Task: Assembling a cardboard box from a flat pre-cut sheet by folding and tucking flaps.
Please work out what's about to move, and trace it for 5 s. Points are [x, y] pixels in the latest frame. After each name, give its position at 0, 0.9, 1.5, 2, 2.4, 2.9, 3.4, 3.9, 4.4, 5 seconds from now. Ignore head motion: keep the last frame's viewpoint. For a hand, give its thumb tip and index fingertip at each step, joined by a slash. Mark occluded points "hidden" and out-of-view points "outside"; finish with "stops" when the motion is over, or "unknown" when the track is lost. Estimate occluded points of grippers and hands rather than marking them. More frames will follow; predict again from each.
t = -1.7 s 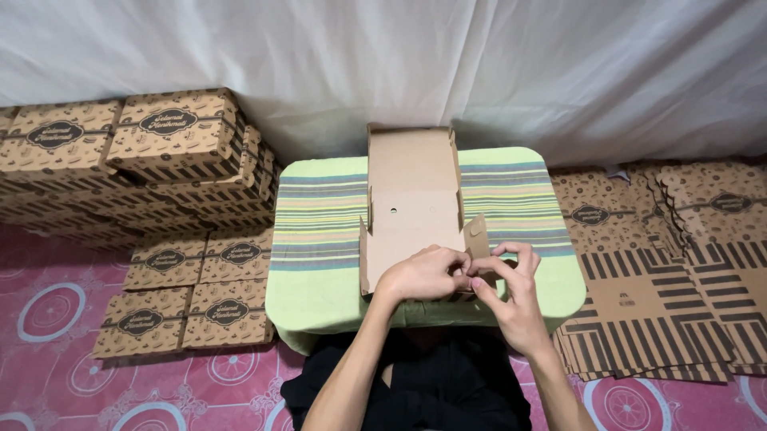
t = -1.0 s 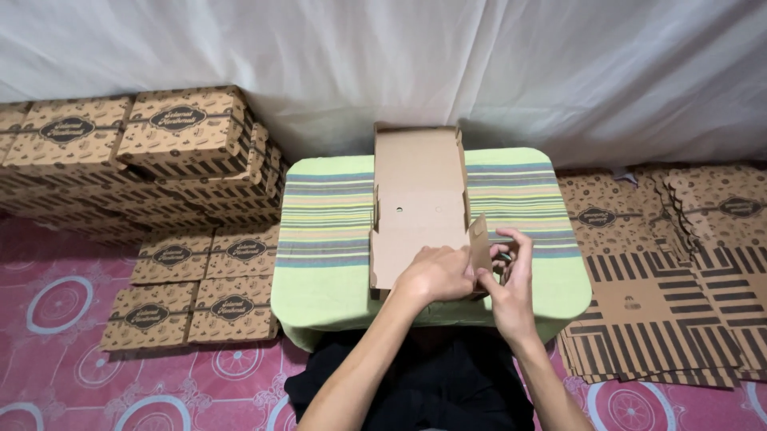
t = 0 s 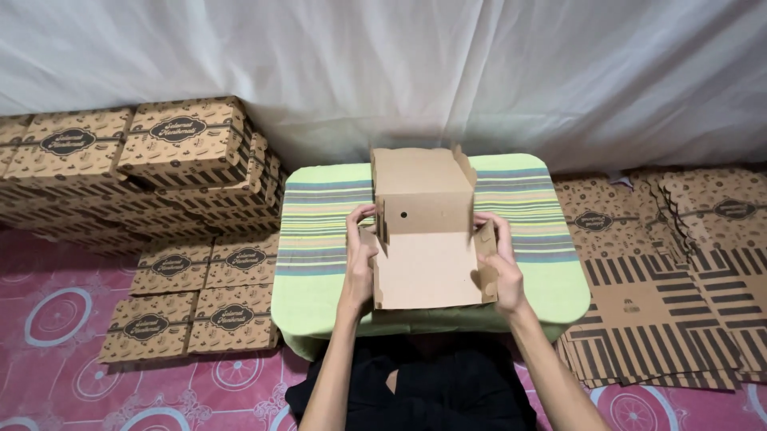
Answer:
left hand: [379, 250]/[375, 204] [377, 210]/[368, 196] stops
right hand: [475, 257]/[475, 210] [471, 213]/[468, 194] [481, 215]/[480, 195] [471, 219]/[474, 199] [481, 222]/[484, 208] [479, 225]/[476, 209] [467, 223]/[471, 206] [460, 231]/[468, 212] [460, 224]/[478, 210] [457, 225]/[456, 203]

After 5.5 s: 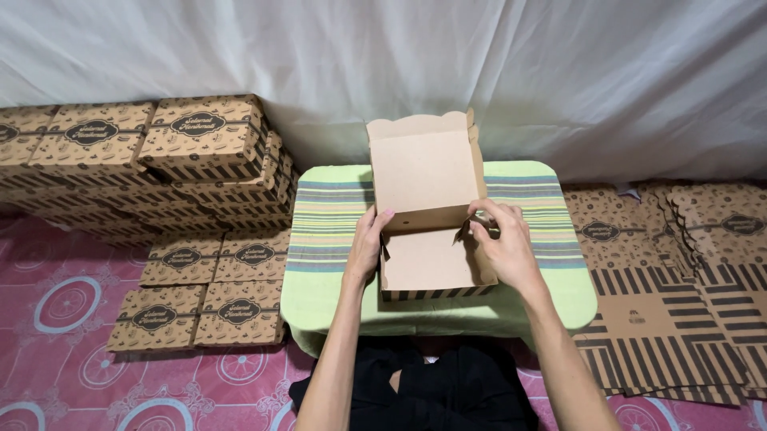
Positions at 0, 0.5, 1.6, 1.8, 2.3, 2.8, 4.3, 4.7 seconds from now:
left hand: [391, 212]/[391, 201] [392, 212]/[392, 200] [393, 209]/[388, 200] [392, 210]/[388, 199] [393, 209]/[386, 194] [414, 202]/[400, 190] [469, 220]/[484, 220] [468, 232]/[473, 230]
right hand: [473, 226]/[467, 211] [475, 225]/[467, 213] [472, 226]/[471, 211] [474, 223]/[473, 205] [474, 221]/[491, 207] [477, 220]/[493, 203] [480, 221]/[480, 212] [477, 226]/[478, 214]

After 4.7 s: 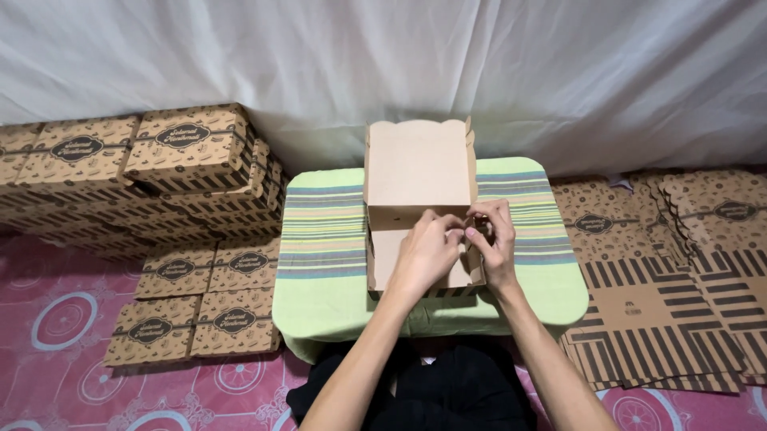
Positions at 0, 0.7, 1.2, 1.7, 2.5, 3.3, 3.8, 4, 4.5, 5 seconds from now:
left hand: [455, 235]/[461, 232] [369, 214]/[371, 209] [357, 222]/[351, 205] [366, 232]/[358, 205] [370, 233]/[359, 205] [375, 236]/[357, 196] [372, 236]/[362, 204] [370, 236]/[362, 205] [364, 237]/[362, 211] [356, 239]/[363, 216]
right hand: [464, 228]/[466, 216] [474, 220]/[471, 207] [387, 227]/[373, 220] [387, 234]/[374, 230] [386, 237]/[370, 231] [380, 244]/[362, 224] [367, 231]/[367, 218] [363, 231]/[368, 222] [372, 238]/[389, 239] [393, 274]/[379, 246]

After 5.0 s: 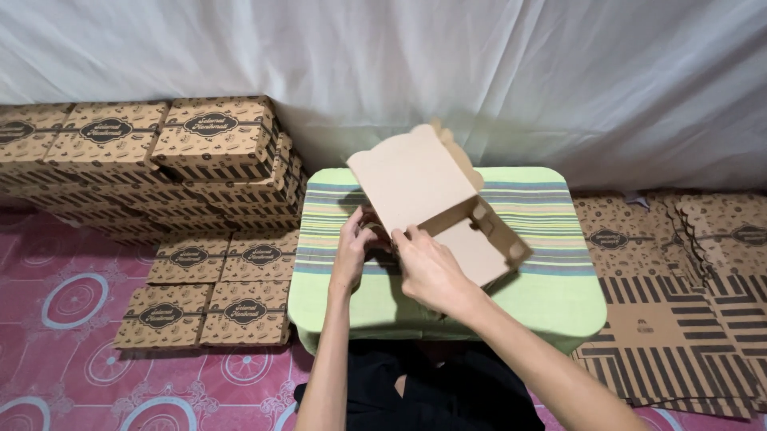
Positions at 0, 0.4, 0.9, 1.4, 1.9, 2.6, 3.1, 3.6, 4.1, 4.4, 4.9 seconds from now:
brown cardboard box with striped sides: [434, 215] [424, 203] [445, 207] [437, 220] [436, 222] [439, 220] [438, 217] [436, 221] [440, 215] stops
left hand: [378, 237]/[386, 214] [364, 220]/[371, 209] [378, 217]/[383, 210] [392, 225]/[390, 213] [398, 238]/[403, 236] [389, 303]/[390, 283] [391, 295]/[388, 288] [392, 278]/[389, 264] [439, 303]/[435, 277] [425, 294]/[421, 275] [416, 289]/[410, 273]
right hand: [413, 273]/[400, 245] [484, 259]/[465, 237] [500, 187]/[492, 193] [498, 237]/[483, 225] [493, 262]/[469, 254] [497, 290]/[497, 270] [498, 296]/[503, 285] [492, 276]/[505, 285] [447, 309]/[447, 279] [456, 303]/[461, 267] [437, 310]/[436, 271]

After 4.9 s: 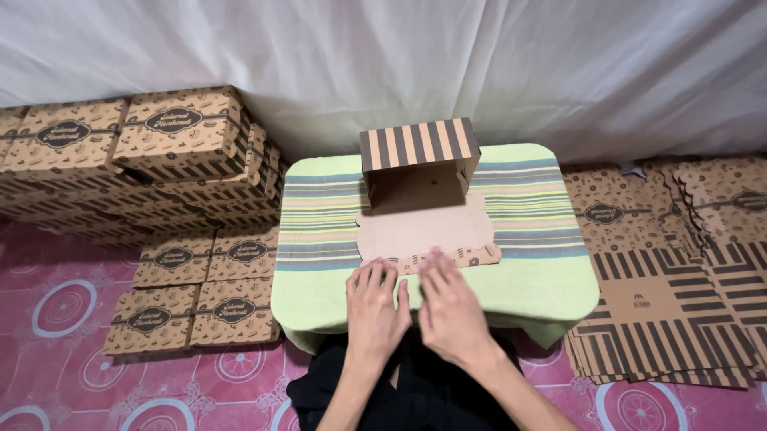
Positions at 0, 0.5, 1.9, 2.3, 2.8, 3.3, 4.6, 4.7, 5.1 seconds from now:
left hand: [402, 286]/[395, 269] [377, 286]/[378, 261] [374, 272]/[383, 264] [376, 272]/[381, 271] [379, 276]/[377, 268] [380, 268]/[373, 250] [373, 265]/[384, 259] [372, 266]/[383, 257] [376, 267]/[368, 236]
right hand: [424, 306]/[422, 265] [488, 279]/[473, 245] [492, 265]/[486, 261] [485, 267]/[474, 248] [486, 269]/[475, 246] [482, 263]/[477, 255] [377, 281]/[381, 268] stops

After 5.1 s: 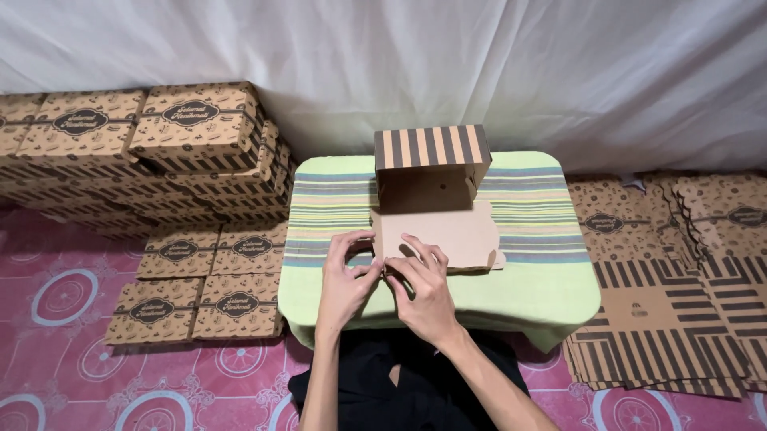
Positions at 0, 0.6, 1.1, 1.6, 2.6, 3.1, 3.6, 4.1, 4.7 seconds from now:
left hand: [382, 263]/[375, 232] [384, 266]/[373, 230] [382, 264]/[370, 231] [379, 260]/[375, 236] [386, 265]/[388, 261] [383, 263]/[388, 262] [387, 265]/[389, 262] [386, 273]/[384, 257] [385, 263]/[383, 254]
right hand: [385, 275]/[383, 263] [389, 274]/[384, 263] [389, 274]/[380, 263] [386, 279]/[380, 270] [394, 262]/[397, 274] [390, 264]/[396, 276] [395, 264]/[400, 274] [401, 261]/[401, 253] [487, 256]/[491, 243]

